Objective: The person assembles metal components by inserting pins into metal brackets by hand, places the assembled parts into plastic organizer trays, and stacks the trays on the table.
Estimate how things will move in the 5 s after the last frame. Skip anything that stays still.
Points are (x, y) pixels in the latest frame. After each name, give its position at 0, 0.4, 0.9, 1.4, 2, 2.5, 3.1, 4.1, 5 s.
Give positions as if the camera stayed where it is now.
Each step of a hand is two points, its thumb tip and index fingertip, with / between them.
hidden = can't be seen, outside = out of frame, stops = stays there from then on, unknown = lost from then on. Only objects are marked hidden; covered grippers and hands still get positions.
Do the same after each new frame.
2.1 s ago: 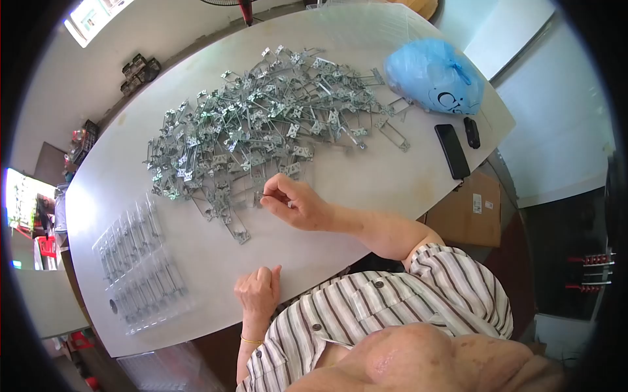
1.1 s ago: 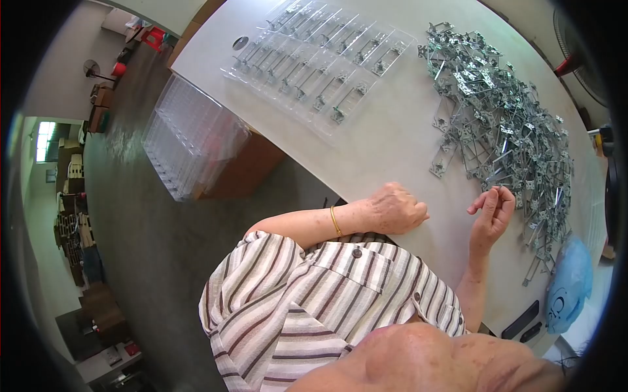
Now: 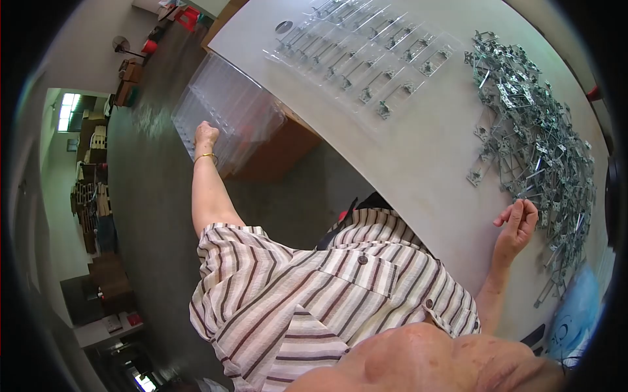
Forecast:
clear plastic tray: (221, 110) (214, 111) (193, 68) (342, 33) (366, 43) stops
small metal pin: (520, 200) (522, 199) (521, 199) (520, 204) (519, 203) (518, 202) (518, 202) (517, 200) (495, 200)
left hand: (208, 128)/(207, 123) (203, 126)/(204, 123) (205, 78)/(203, 79) (356, 40)/(348, 40) (375, 50)/(365, 50) (381, 55)/(372, 53) (389, 53)/(383, 45) (485, 211)/(467, 209) (467, 212)/(454, 212)
right hand: (518, 205)/(518, 201) (519, 204)/(518, 200) (517, 204)/(518, 201) (517, 207)/(518, 206) (515, 207)/(517, 207) (515, 206)/(516, 207) (515, 206)/(515, 206) (514, 207)/(514, 202) (491, 207)/(500, 204)

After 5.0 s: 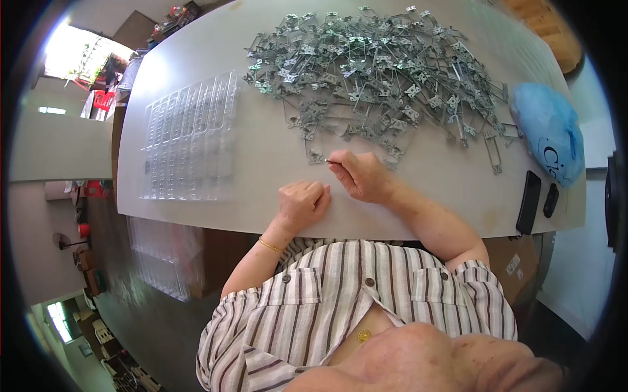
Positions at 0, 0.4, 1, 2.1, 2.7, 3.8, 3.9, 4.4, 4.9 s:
metal wire bracket: hidden hidden hidden (329, 121) (318, 140) (315, 138) (315, 139) (318, 142) (324, 150)
small metal pin: (328, 161) (336, 157) (335, 159) (348, 94) (331, 114) (334, 125) (333, 125) (330, 125) (335, 123)
left hand: (326, 187)/(314, 199) (300, 143)/(296, 138) (307, 72)/(299, 73) (328, 138)/(324, 127) (311, 125)/(322, 137) (319, 136)/(322, 136) (319, 137)/(321, 137) (325, 148)/(320, 144) (328, 159)/(321, 152)
right hand: (332, 167)/(335, 159) (338, 164)/(339, 156) (338, 161)/(337, 158) (352, 103)/(350, 98) (335, 120)/(335, 114) (337, 131)/(339, 123) (338, 132)/(339, 124) (334, 133)/(333, 126) (342, 134)/(345, 135)

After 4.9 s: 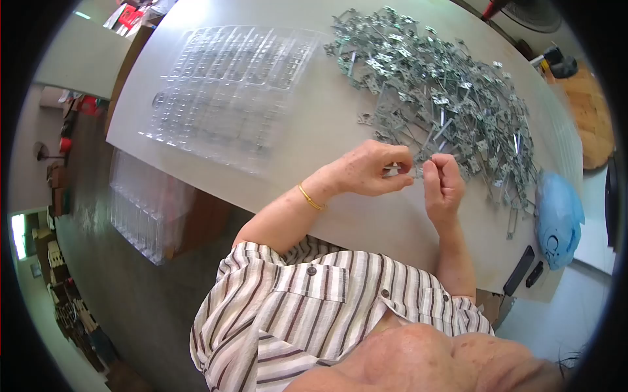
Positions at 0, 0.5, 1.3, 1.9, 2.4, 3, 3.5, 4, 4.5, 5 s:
metal wire bracket: (404, 171) (391, 152) (399, 150) (402, 156) (404, 177) (403, 151) (401, 141) (407, 149) (412, 149) (403, 161)
small metal pin: (425, 150) (430, 151) (420, 150) (419, 149) (418, 150) (416, 152) (424, 148) (436, 146) (447, 145) (433, 156)
left hand: (409, 183)/(403, 171) (399, 141)/(397, 149) (402, 144)/(397, 147) (407, 164)/(399, 161) (409, 181)/(402, 180) (406, 154)/(400, 156) (404, 144)/(407, 124) (407, 168)/(422, 131) (405, 149)/(418, 129) (403, 143)/(408, 153)
right hand: (427, 163)/(429, 165) (430, 157)/(432, 154) (422, 160)/(425, 155) (428, 156)/(417, 152) (438, 152)/(430, 160) (421, 161)/(417, 160) (426, 157)/(423, 159) (420, 159)/(415, 158) (442, 152)/(445, 148) (429, 163)/(437, 155)

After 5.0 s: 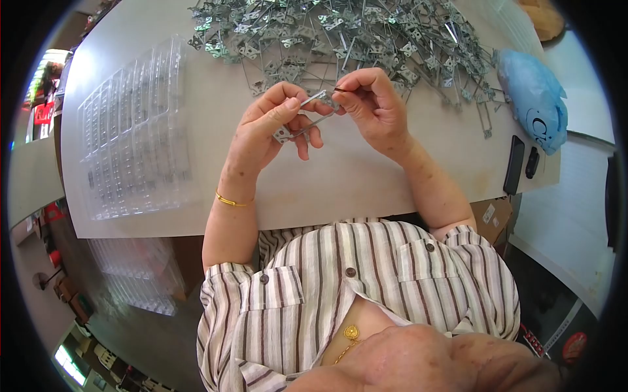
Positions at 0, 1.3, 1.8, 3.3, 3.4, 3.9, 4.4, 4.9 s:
metal wire bracket: (304, 116) (305, 106) (309, 108) (321, 127) (320, 112) (308, 95) (291, 106) (306, 111)
small metal pin: (341, 90) (323, 86) (346, 72) hidden hidden (318, 91) (324, 93) (331, 93)
left hand: (291, 97)/(306, 103) (312, 115)/(309, 116) (301, 110)/(310, 113) (319, 133)/(317, 139) (310, 115)/(315, 123) (296, 99)/(305, 103) (282, 93)/(296, 103) (298, 105)/(313, 106)
right hand: (339, 100)/(346, 87) (334, 96)/(328, 95) (347, 80)/(346, 85) (345, 84)/(344, 93) (349, 77)/(345, 86) (330, 98)/(327, 103) (330, 102)/(331, 105) (337, 102)/(335, 96)

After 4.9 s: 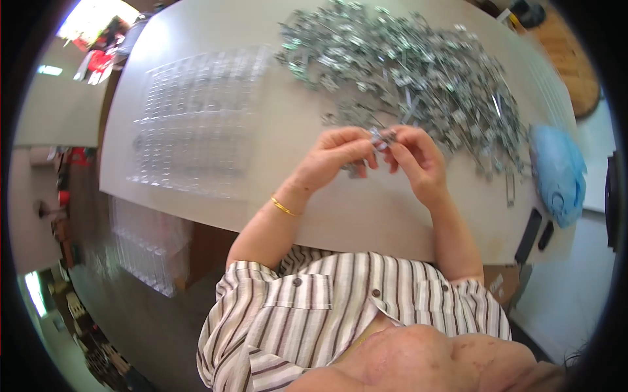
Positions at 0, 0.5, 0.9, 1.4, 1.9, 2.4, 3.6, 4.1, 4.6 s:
metal wire bracket: (371, 149) (381, 146) (383, 129) (373, 129) (373, 129) (375, 115) (137, 143) (144, 148) (140, 160)
small metal pin: (395, 140) (403, 141) (390, 159) (371, 166) (363, 165) (375, 151) (358, 154) (344, 177) (338, 222)
left hand: (367, 142)/(377, 147) (372, 154)/(373, 159) (363, 142)/(365, 126) (363, 138)/(364, 133) (369, 139)/(368, 138) (363, 132)/(361, 135) (132, 156)/(133, 156) (137, 152)/(137, 152) (179, 252)/(185, 262)
right hand: (397, 148)/(397, 143) (403, 151)/(403, 143) (394, 158)/(398, 154) (379, 166)/(382, 162) (374, 164)/(372, 158) (378, 154)/(378, 149) (365, 156)/(366, 153) (348, 178)/(350, 175) (345, 222)/(341, 219)

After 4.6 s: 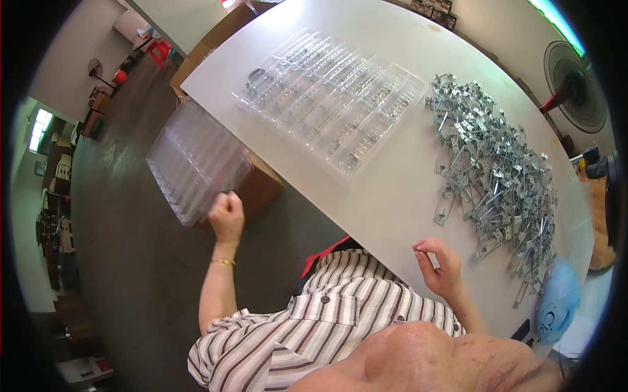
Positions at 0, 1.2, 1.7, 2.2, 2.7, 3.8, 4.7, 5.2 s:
small metal pin: (416, 251) (398, 262) (390, 278) (397, 278) (429, 270) (426, 276) (420, 281) (417, 277)
left hand: (233, 193)/(232, 206) (340, 255)/(337, 260) (355, 264)/(351, 265) (366, 258)/(361, 257) (360, 263)/(364, 262) (433, 270)/(421, 267) (427, 277)/(416, 273) (423, 272)/(413, 269)
right hand: (419, 254)/(422, 250) (399, 268)/(403, 265) (393, 283)/(397, 279) (403, 287)/(406, 285) (431, 281)/(433, 276) (547, 314)/(538, 312) (572, 279)/(574, 275) (568, 311)/(568, 307)

